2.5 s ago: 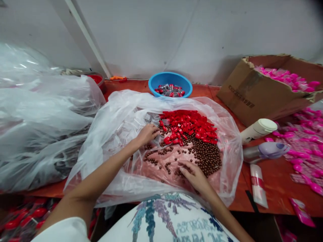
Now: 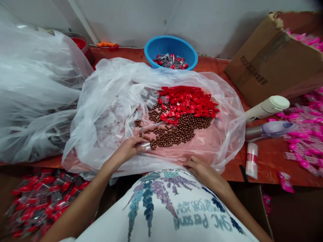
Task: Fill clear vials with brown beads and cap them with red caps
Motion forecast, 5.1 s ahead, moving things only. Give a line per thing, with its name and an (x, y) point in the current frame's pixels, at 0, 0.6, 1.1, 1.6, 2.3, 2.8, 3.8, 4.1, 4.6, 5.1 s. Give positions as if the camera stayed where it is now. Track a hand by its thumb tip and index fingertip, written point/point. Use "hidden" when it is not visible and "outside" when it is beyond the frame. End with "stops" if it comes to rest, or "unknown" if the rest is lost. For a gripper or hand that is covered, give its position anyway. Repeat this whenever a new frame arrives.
clear vial: (145, 147) (158, 140) (148, 149) (162, 142) (175, 137) (162, 131) (166, 136) (166, 138) (162, 144) (161, 147)
red cap: hidden hidden hidden hidden hidden (170, 123) (163, 126) (163, 128) (159, 132) (161, 138)
left hand: (148, 147)/(150, 144) (160, 141)/(161, 136) (151, 149)/(152, 145) (162, 143)/(165, 140) (174, 140)/(174, 132) (161, 136)/(160, 127) (165, 138)/(165, 131) (165, 139)/(165, 132) (156, 127)/(168, 130) (162, 133)/(169, 135)
right hand: (189, 168)/(183, 169) (187, 145)/(180, 144) (169, 162)/(163, 160) (167, 166)/(160, 165) (173, 163)/(165, 162) (176, 124)/(173, 123) (169, 131)/(167, 126) (169, 134)/(165, 129) (163, 149)/(161, 133) (162, 153)/(162, 132)

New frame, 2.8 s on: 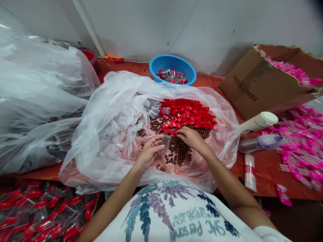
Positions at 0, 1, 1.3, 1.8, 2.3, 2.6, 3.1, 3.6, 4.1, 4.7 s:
clear vial: (166, 141) (170, 146) (170, 148) (166, 155) (165, 158) (164, 157) (164, 161) (165, 162) (207, 150) (207, 150)
red cap: (173, 133) (168, 137) (167, 139) (163, 143) (164, 149) (164, 149) (164, 152) (165, 153) (207, 143) (210, 146)
left hand: (165, 146)/(163, 137) (168, 149)/(168, 142) (169, 150)/(168, 143) (160, 138)/(171, 140) (165, 143)/(172, 145) (165, 143)/(171, 145) (165, 146)/(169, 143) (165, 146)/(169, 142) (116, 149)/(125, 143) (153, 151)/(155, 146)
right hand: (178, 135)/(175, 133) (172, 142)/(170, 137) (172, 144)/(169, 139) (166, 160)/(165, 143) (165, 164)/(165, 143) (165, 164)/(165, 145) (164, 166)/(163, 150) (165, 167)/(163, 150) (204, 153)/(209, 144) (182, 137)/(177, 131)

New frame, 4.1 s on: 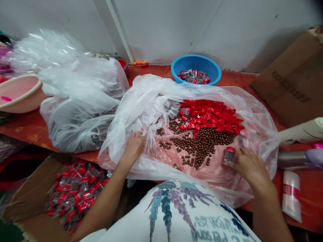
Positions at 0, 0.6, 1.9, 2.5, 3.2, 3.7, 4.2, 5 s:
clear vial: hidden (171, 150) (188, 139) (174, 133) (179, 147) (174, 147) (179, 145) (182, 146)
red cap: hidden hidden (195, 133) (190, 128) (189, 135) (188, 141) (190, 139) (188, 138)
left hand: (138, 143)/(146, 138) (171, 149)/(173, 145) (188, 143)/(187, 135) (174, 137)/(173, 129) (178, 154)/(180, 143) (179, 153)/(178, 144) (181, 150)/(181, 141) (178, 143)/(182, 139)
right hand: (226, 159)/(232, 150) (200, 139)/(195, 132) (201, 133)/(197, 131) (191, 133)/(190, 126) unknown

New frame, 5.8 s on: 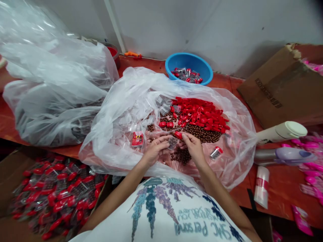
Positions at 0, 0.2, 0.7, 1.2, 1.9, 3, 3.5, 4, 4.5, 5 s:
clear vial: (173, 143) (172, 142) (173, 143) (172, 141) (172, 143) (171, 154) (173, 146) (173, 146) (175, 149) (166, 152)
red cap: (179, 135) (179, 135) (177, 136) (178, 135) (180, 137) (177, 154) (183, 137) (175, 142) (174, 143) (171, 145)
left hand: (171, 144)/(173, 137) (171, 145)/(172, 136) (171, 144)/(173, 136) (171, 145)/(172, 135) (170, 145)/(173, 137) (169, 155)/(175, 146) (170, 150)/(172, 140) (171, 150)/(173, 140) (172, 151)/(172, 138) (165, 139)/(174, 140)
right hand: (183, 135)/(179, 134) (184, 135)/(179, 133) (181, 137)/(177, 134) (183, 135)/(178, 132) (180, 141)/(178, 136) (177, 155)/(176, 154) (182, 141)/(180, 132) (175, 150)/(173, 138) (173, 155)/(172, 140) (175, 151)/(177, 141)

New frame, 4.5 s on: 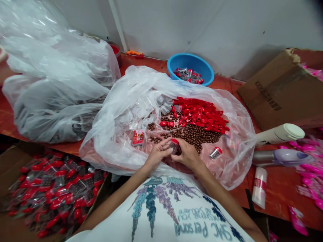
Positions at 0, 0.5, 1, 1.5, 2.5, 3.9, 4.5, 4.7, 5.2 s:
clear vial: (175, 149) (167, 150) (170, 153) (169, 153) (169, 157) (217, 156) stops
red cap: (175, 142) (172, 143) (173, 145) (171, 145) (170, 149) (221, 154) stops
small red labeled packet: (138, 138) (138, 138) (138, 138) (138, 138) (138, 138) (182, 145) (228, 142) (244, 142) (241, 143)
left hand: (173, 150)/(172, 137) (166, 138)/(175, 139) (168, 137)/(178, 144) (172, 139)/(176, 145) (175, 143)/(177, 140) (183, 144)/(184, 138) (168, 143)/(167, 138) (167, 143)/(165, 138) (165, 145)/(167, 141)
right hand: (173, 154)/(173, 139) (176, 149)/(177, 140) (167, 160)/(174, 136) (167, 159)/(172, 138) (170, 162)/(173, 145) (182, 149)/(181, 137) (226, 127)/(225, 124) (219, 128)/(217, 123) (241, 147)/(244, 142)

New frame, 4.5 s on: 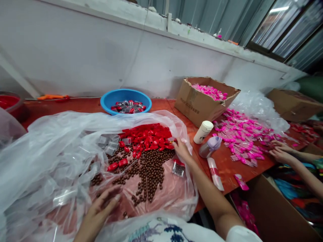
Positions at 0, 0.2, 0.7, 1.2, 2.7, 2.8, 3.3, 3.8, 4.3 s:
small red labeled packet: (178, 156) (188, 149) (190, 149) (191, 154) stops
clear vial: hidden hidden hidden hidden (144, 179) (145, 176) (148, 173) (139, 179) (135, 183)
left hand: (121, 195)/(121, 186) (119, 195)/(120, 187) (119, 198)/(122, 191) (89, 181)/(93, 169) (141, 179)/(145, 176) (143, 176)/(146, 174) (147, 173)/(147, 169) (139, 186)/(137, 176) (134, 192)/(134, 178)
right hand: (175, 141)/(174, 139) (168, 146)/(166, 142) (192, 153)/(192, 147) (150, 181)/(144, 175) (164, 168)/(158, 164) (164, 168)/(158, 163) (163, 165)/(156, 159) (150, 165)/(147, 159) (146, 169)/(144, 162)

